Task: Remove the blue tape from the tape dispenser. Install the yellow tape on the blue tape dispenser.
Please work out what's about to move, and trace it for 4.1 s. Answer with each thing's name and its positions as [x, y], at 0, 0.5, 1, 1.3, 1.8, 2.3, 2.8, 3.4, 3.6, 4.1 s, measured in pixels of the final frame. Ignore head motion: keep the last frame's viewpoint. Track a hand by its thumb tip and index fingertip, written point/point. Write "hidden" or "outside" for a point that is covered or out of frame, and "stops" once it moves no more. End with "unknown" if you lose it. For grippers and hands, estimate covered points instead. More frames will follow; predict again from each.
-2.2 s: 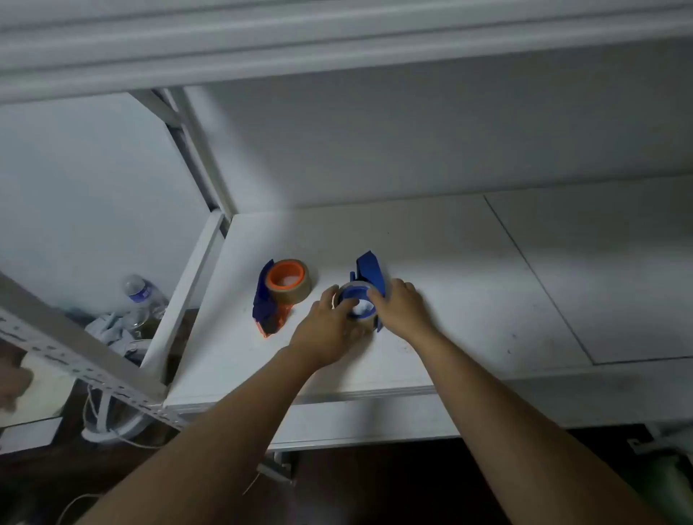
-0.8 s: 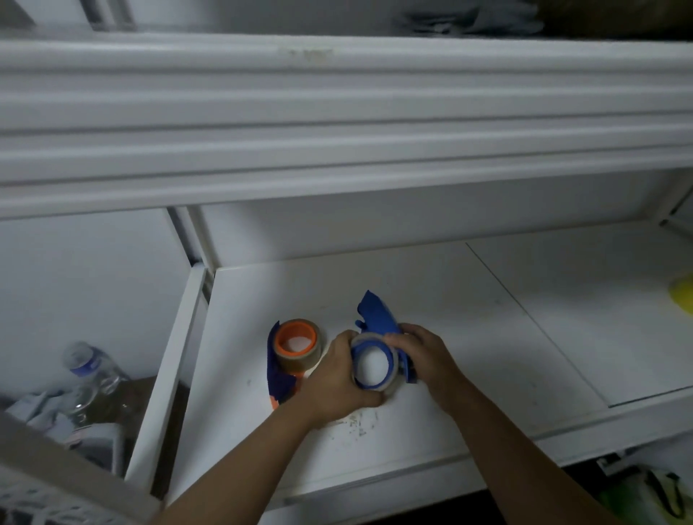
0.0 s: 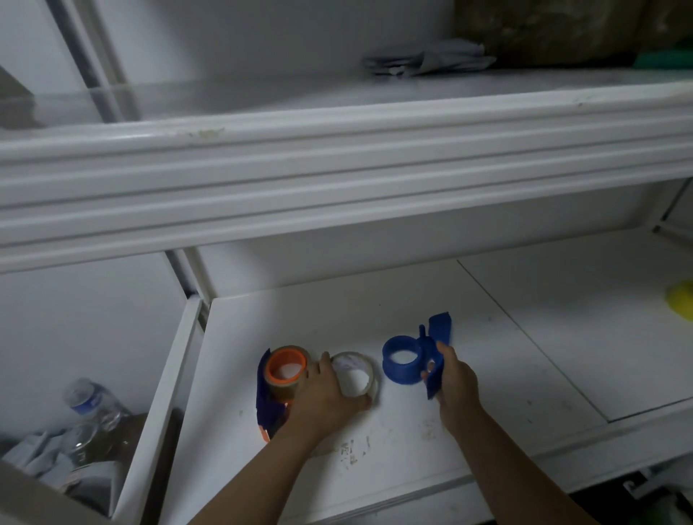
blue tape dispenser: [420, 355] [437, 361] [392, 375] [355, 385] [319, 394] [360, 372] [427, 404] outside outside outside
small brown tape roll: [353, 378] [355, 349] [348, 312] stops
left hand: [377, 391]/[328, 351] [360, 361]/[347, 337] [376, 340]/[383, 356] [356, 360]/[352, 380] [305, 380]/[308, 383] [340, 362]/[346, 367] [406, 384]/[411, 394] outside outside outside
right hand: [433, 347]/[427, 358] [456, 359]/[447, 362] [412, 361]/[395, 368] [379, 352]/[358, 381] [339, 353]/[339, 344] [364, 339]/[358, 344] [442, 373]/[429, 383] outside outside outside

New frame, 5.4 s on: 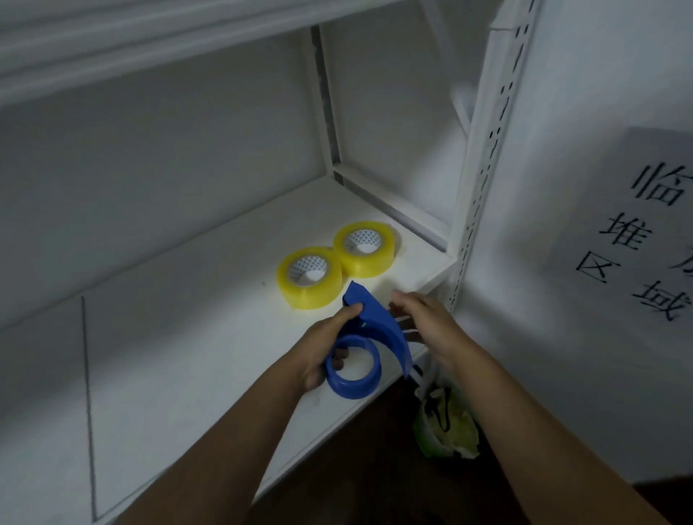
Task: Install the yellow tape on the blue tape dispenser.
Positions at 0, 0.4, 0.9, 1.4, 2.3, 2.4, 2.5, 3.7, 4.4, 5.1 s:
blue tape dispenser: [366, 339] [328, 320] [321, 308] [320, 317] [193, 363] [150, 390] [98, 421] outside outside outside
yellow tape roll: [310, 277] [310, 277] [310, 277] [307, 272] [229, 281] [198, 303] [167, 324] outside outside outside
left hand: [364, 306]/[361, 326] [328, 291]/[323, 312] [318, 278]/[320, 301] [308, 286]/[310, 311] [159, 344]/[175, 353] [112, 369]/[134, 377] [56, 402]/[88, 406] outside outside outside
right hand: [395, 291]/[386, 306] [364, 271]/[363, 278] [333, 294]/[316, 269] [326, 286]/[317, 267] [237, 298]/[246, 286] [201, 324]/[213, 310] [162, 354]/[179, 336] outside outside outside

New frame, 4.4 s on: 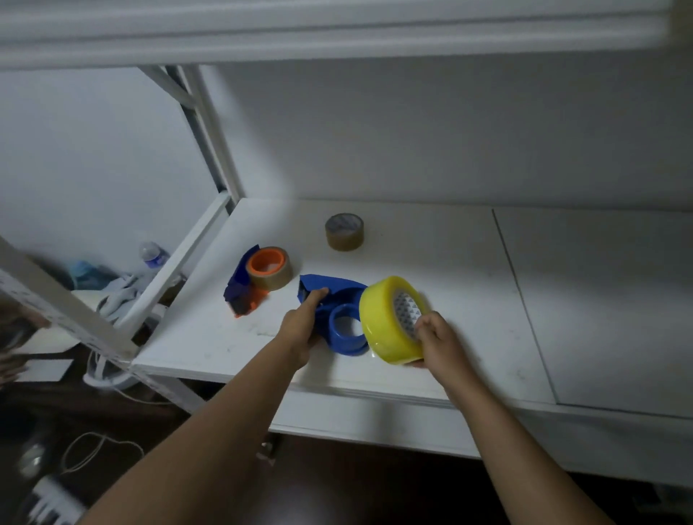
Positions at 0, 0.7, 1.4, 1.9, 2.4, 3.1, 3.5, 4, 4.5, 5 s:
blue tape dispenser: [336, 312] [296, 305] [297, 301] [306, 308] [280, 313] stops
yellow tape roll: [395, 319] [349, 305] [334, 316] [357, 302] [355, 281] [346, 287] [343, 290] [344, 282] [327, 275] [323, 278]
left hand: [330, 292]/[327, 305] [304, 287]/[293, 293] [307, 294]/[298, 293] [312, 296]/[313, 275] [327, 292]/[338, 256] [310, 256]/[310, 261] [314, 242]/[321, 242] [326, 242]/[327, 225] [337, 244]/[338, 259] [337, 261]/[345, 274]
right hand: [418, 320]/[410, 329] [375, 301]/[371, 310] [364, 318]/[364, 326] [380, 310]/[373, 312] [380, 298]/[373, 302] [377, 302]/[368, 302] [376, 306]/[364, 311] [377, 305]/[363, 307] [378, 263]/[379, 256] [340, 272]/[362, 254]

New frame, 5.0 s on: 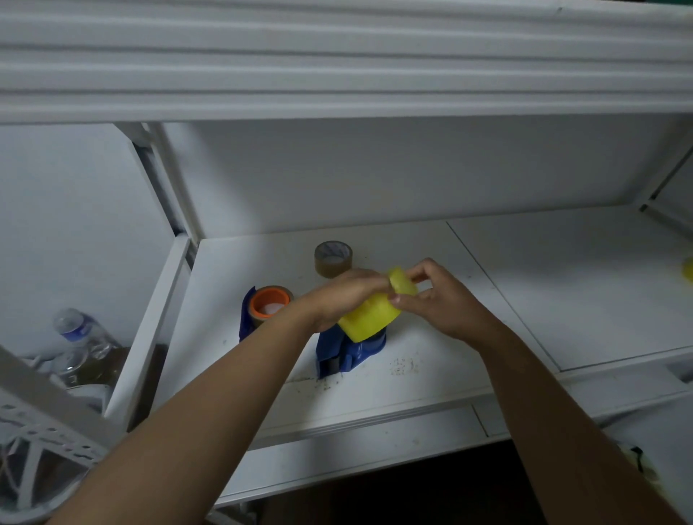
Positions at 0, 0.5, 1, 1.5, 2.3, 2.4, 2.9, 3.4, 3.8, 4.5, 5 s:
blue tape dispenser: [346, 349] [346, 349] [344, 338] [341, 343] [341, 342] [339, 343] [333, 346] [340, 343] [334, 345] stops
yellow tape roll: [377, 306] [381, 293] [390, 306] [375, 314] [379, 321] [377, 319] [373, 319] [383, 313] [373, 319] [366, 319] [366, 324]
left hand: [398, 287]/[394, 298] [388, 328]/[398, 308] [334, 312]/[324, 319] [332, 314]/[327, 330] [333, 311]/[321, 329] [332, 312]/[322, 327] [330, 313]/[321, 315] [331, 319]/[330, 324] [329, 327]/[336, 335] [321, 312]/[326, 301] [318, 321]/[339, 295]
right hand: [390, 298]/[400, 277] [406, 308]/[415, 288] [411, 308]/[405, 309] [394, 315]/[388, 312] [401, 321]/[393, 317] [401, 320]/[392, 315] [394, 318]/[389, 312] [408, 310]/[393, 308] [399, 316]/[383, 312] [390, 317]/[378, 312] [388, 321]/[382, 326]

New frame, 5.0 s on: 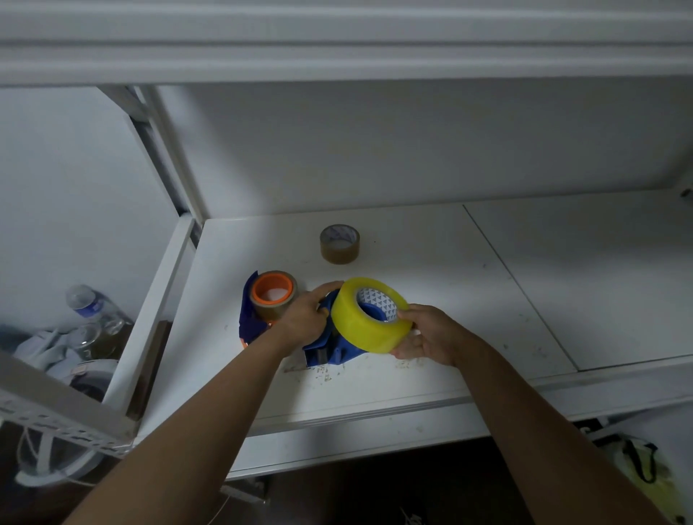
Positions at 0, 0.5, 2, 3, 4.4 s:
blue tape dispenser: [330, 338] [329, 338] [330, 336] [355, 326] [358, 324]
yellow tape roll: [371, 314] [371, 312] [374, 313] [411, 309] [408, 318]
left hand: [320, 310]/[343, 283] [319, 308]/[342, 287] [351, 274]/[350, 307] [324, 286]/[310, 275] [371, 318]/[367, 300]
right hand: [395, 312]/[387, 316] [344, 321]/[348, 290] [352, 351]/[356, 291] [378, 337]/[384, 287] [424, 343]/[414, 319]

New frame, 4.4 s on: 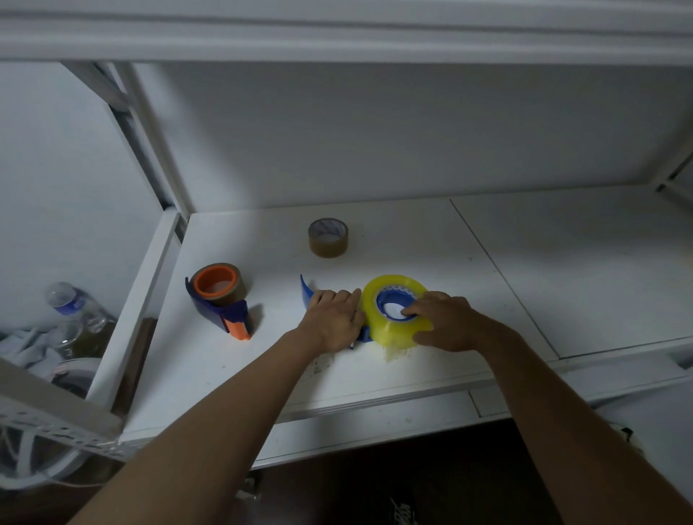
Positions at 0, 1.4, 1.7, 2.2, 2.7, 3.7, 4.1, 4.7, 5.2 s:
blue tape dispenser: [346, 316] [344, 315] [345, 316] [356, 297] [361, 288] stops
left hand: [360, 311]/[355, 292] [352, 297]/[355, 301] [351, 303]/[363, 305] [355, 301]/[354, 289] [362, 311]/[354, 312] [361, 304]/[357, 320] [351, 325]/[342, 326] [346, 321]/[343, 328] [337, 320]/[331, 324]
right hand: [412, 334]/[402, 311] [366, 331]/[393, 322] [384, 336]/[394, 319] [374, 334]/[399, 329] [378, 335]/[396, 327] [383, 341]/[401, 331] [375, 340]/[400, 335] [384, 347]/[402, 334] [385, 346]/[400, 326]

